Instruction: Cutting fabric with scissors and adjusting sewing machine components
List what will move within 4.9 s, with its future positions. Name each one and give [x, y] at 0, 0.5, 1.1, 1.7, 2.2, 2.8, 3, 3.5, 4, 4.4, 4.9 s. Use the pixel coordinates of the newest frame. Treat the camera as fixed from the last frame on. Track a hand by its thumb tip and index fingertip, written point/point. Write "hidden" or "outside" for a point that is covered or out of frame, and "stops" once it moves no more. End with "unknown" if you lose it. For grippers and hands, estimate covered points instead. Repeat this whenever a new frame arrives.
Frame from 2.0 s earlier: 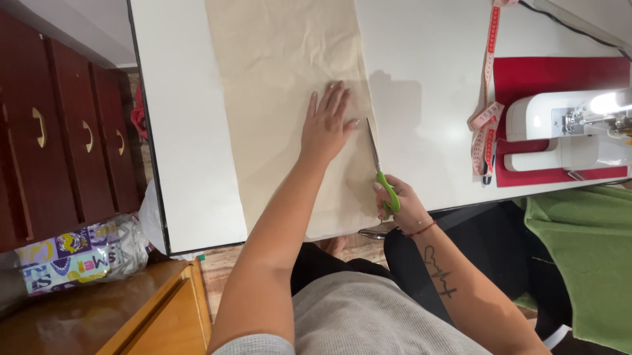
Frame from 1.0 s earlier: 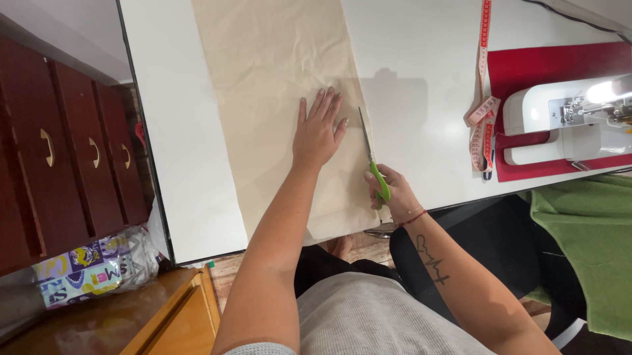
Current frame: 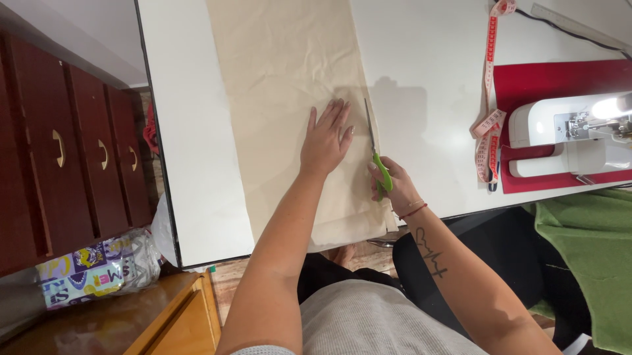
green-handled scissors: [376, 154] [375, 155] [374, 140] [378, 156] [395, 181] [391, 167] [389, 163] [389, 166] [384, 155] [385, 156] [380, 144]
beige fabric piece: [296, 106] [296, 106] [296, 106] [298, 106] [304, 137] [301, 139] [298, 133] stops
left hand: [352, 127]/[349, 104] [353, 128]/[350, 105] [353, 129]/[350, 105] [356, 143]/[355, 119] [358, 152]/[351, 131] [331, 84]/[320, 58] [328, 79]/[318, 53] [328, 77]/[316, 52] [326, 76]/[316, 52] [321, 74]/[315, 53] [321, 72]/[314, 53]
right hand: [368, 164]/[367, 167] [366, 168]/[367, 168] [366, 149]/[365, 154] [371, 168]/[370, 168] [395, 198]/[390, 192] [388, 184]/[389, 187] [387, 180]/[385, 182] [387, 182]/[388, 186] [382, 171]/[381, 173] [382, 172]/[381, 175] [378, 158]/[377, 162]

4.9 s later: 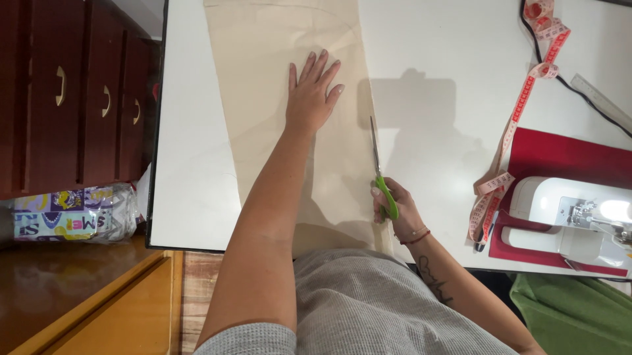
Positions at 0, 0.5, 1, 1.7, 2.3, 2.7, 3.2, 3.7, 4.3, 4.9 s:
green-handled scissors: [379, 176] [379, 175] [377, 160] [376, 148] [375, 143] [376, 136] [374, 134] [375, 125] [374, 113] [372, 123]
left hand: [340, 85]/[339, 63] [339, 84]/[338, 64] [339, 85]/[338, 64] [339, 84]/[336, 66] [338, 79]/[333, 62] [336, 75]/[329, 60] [337, 74]/[329, 59] [336, 73]/[329, 58] [332, 72]/[328, 56] [371, 68]/[376, 61]
right hand: [372, 190]/[371, 192] [371, 190]/[370, 192] [371, 175]/[369, 177] [369, 162]/[368, 164] [366, 154]/[367, 154] [366, 147]/[366, 148] [365, 145]/[366, 145] [365, 137]/[367, 138] [364, 124]/[366, 127] [365, 131]/[365, 129]

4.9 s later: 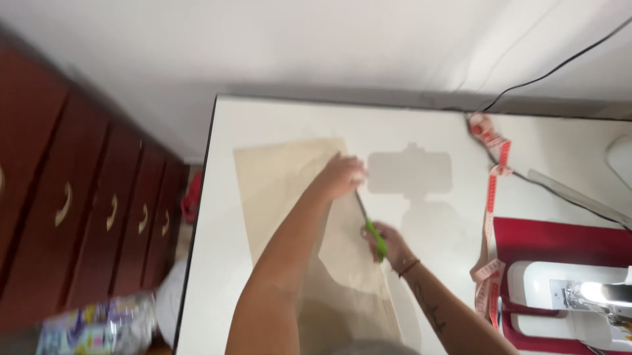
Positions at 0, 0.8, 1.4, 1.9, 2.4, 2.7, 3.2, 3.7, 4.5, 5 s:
green-handled scissors: [368, 225] [372, 223] [378, 223] [387, 228] [378, 225] [378, 222] [380, 223] [380, 220] [384, 210] [388, 200]
beige fabric piece: [311, 248] [317, 241] [325, 231] [329, 227] [330, 225] [329, 226] [328, 226] [327, 225] stops
left hand: [362, 181]/[365, 176] [333, 168]/[339, 160] [346, 130]/[334, 135] [356, 121]/[325, 126] [357, 119]/[325, 123] [356, 118]/[323, 122] [355, 118]/[323, 123] [357, 118]/[324, 122] [361, 114]/[325, 119] [363, 116]/[333, 124]
right hand: [363, 233]/[364, 230] [366, 236]/[369, 241] [377, 241]/[372, 230] [388, 249]/[379, 234] [375, 243]/[371, 229] [374, 241]/[370, 230] [373, 240]/[374, 229] [372, 237]/[376, 230] [377, 227]/[381, 222] [386, 221]/[388, 212]

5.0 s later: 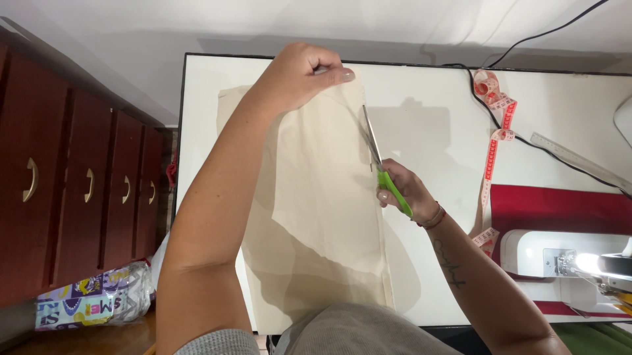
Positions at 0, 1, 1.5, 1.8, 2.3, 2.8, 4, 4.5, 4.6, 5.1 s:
green-handled scissors: [380, 170] [387, 157] [400, 146] [388, 137] [392, 133] [405, 124] [466, 200] [416, 282] [402, 279] [385, 288]
beige fabric piece: [308, 201] [307, 203] [308, 204] [306, 205] [305, 205] [306, 209] [296, 216] [216, 216] [218, 191] [257, 190]
left hand: [353, 75]/[317, 86] [353, 75]/[311, 82] [356, 77]/[312, 81] [360, 82]/[329, 93] [360, 85]/[329, 95] [366, 87]/[338, 96] [236, 289]/[243, 285] [197, 160]/[184, 142] [199, 131]/[190, 118] [364, 262]/[371, 226]
right hand: [378, 192]/[380, 183] [385, 182]/[378, 165] [404, 172]/[394, 157] [396, 166]/[382, 147] [402, 163]/[388, 143] [419, 152]/[403, 137] [458, 227]/[450, 201] [404, 297]/[404, 279] [392, 295]/[390, 283] [377, 302]/[375, 295]

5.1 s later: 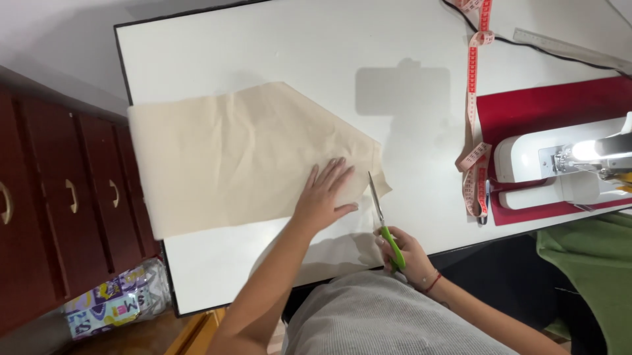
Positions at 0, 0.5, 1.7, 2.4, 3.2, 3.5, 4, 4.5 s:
green-handled scissors: [383, 226] [392, 228] [388, 216] [384, 198] [384, 198] [386, 200] [392, 201] [390, 180]
beige fabric piece: [232, 158] [238, 184] [252, 162] [244, 170] stops
left hand: [357, 205]/[356, 168] [325, 99]/[303, 89] [371, 194]/[371, 186] [375, 191]/[373, 191] stops
right hand: [377, 240]/[375, 235] [385, 243]/[384, 236] [381, 228]/[378, 227] [375, 206]/[373, 206] [374, 206]/[373, 207] [376, 210]/[376, 210] [385, 212]/[382, 211] [382, 189]/[380, 192]

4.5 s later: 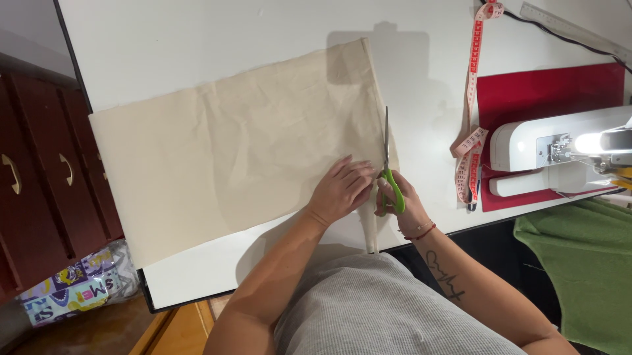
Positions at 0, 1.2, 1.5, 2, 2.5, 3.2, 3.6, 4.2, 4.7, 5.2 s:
green-handled scissors: [386, 168] [389, 149] [389, 150] [390, 141] [389, 133] [385, 135] [380, 124] [380, 118] [380, 112] [377, 98]
left hand: [372, 185]/[369, 183] [371, 186]/[369, 186] [372, 186]/[371, 185] [372, 188]/[371, 187] [373, 189]/[370, 187] [354, 109]/[341, 76] stops
right hand: [378, 177]/[374, 179] [382, 158]/[379, 167] [380, 162]/[382, 170] [381, 151]/[380, 160] [378, 143]/[379, 149] [377, 148]/[378, 151] [371, 134]/[372, 139] [370, 128]/[371, 135] [370, 123]/[370, 129] [367, 109]/[370, 114]

